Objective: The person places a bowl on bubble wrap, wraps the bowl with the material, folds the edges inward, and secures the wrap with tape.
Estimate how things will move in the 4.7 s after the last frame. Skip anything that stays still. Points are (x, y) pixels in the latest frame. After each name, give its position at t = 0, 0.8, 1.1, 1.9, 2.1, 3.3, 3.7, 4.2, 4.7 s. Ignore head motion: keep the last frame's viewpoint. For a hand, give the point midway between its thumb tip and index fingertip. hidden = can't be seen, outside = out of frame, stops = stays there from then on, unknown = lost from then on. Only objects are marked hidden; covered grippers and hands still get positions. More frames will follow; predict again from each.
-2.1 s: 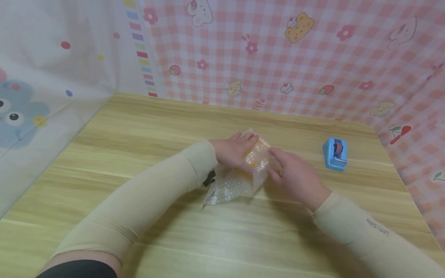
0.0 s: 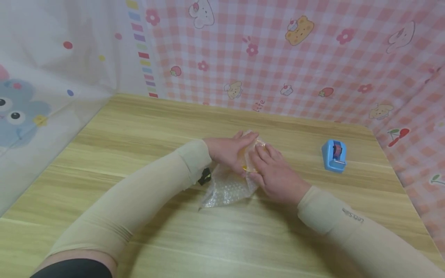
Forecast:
clear bubble wrap sheet: (234, 176) (232, 177) (231, 176) (228, 171) (229, 170) (226, 168) (225, 167) stops
left hand: (250, 153) (250, 139) (248, 134) (239, 141) (235, 148) (222, 160) (217, 163) (200, 172) (193, 172)
right hand: (248, 162) (242, 155) (240, 153) (238, 151) unknown

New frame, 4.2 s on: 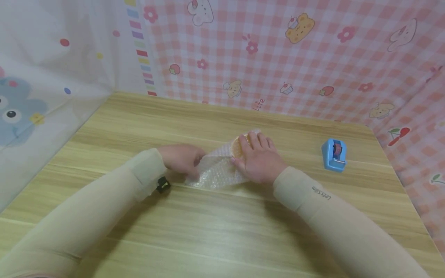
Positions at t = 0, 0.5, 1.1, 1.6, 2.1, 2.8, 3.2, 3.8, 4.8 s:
clear bubble wrap sheet: (222, 165) (222, 164) (222, 164) (223, 163) (224, 162) (225, 160) (225, 160) (226, 158) (231, 157)
left hand: (199, 172) (192, 172) (191, 170) (192, 166) (195, 161) (207, 156) (210, 153) (215, 147) (225, 143)

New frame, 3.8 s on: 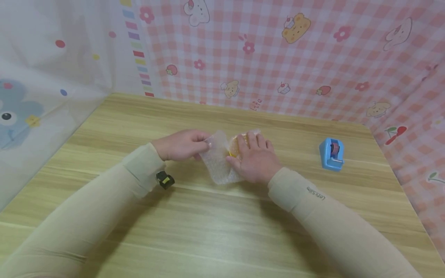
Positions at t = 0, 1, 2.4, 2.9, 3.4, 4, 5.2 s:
clear bubble wrap sheet: (224, 158) (228, 158) (234, 157) (237, 157) (240, 155) (244, 155) (248, 155)
left hand: (213, 147) (222, 144) (229, 144) (233, 154) (238, 158) (241, 154) (246, 148)
right hand: (232, 144) (233, 143) (242, 141) (243, 146) (247, 139) (253, 140) (259, 140)

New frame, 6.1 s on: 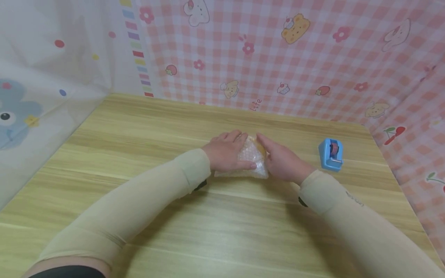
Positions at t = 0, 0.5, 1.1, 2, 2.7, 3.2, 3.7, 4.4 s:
right hand: (259, 145) (260, 146) (268, 151) (289, 148) (308, 143) (318, 148) (329, 150) (332, 156)

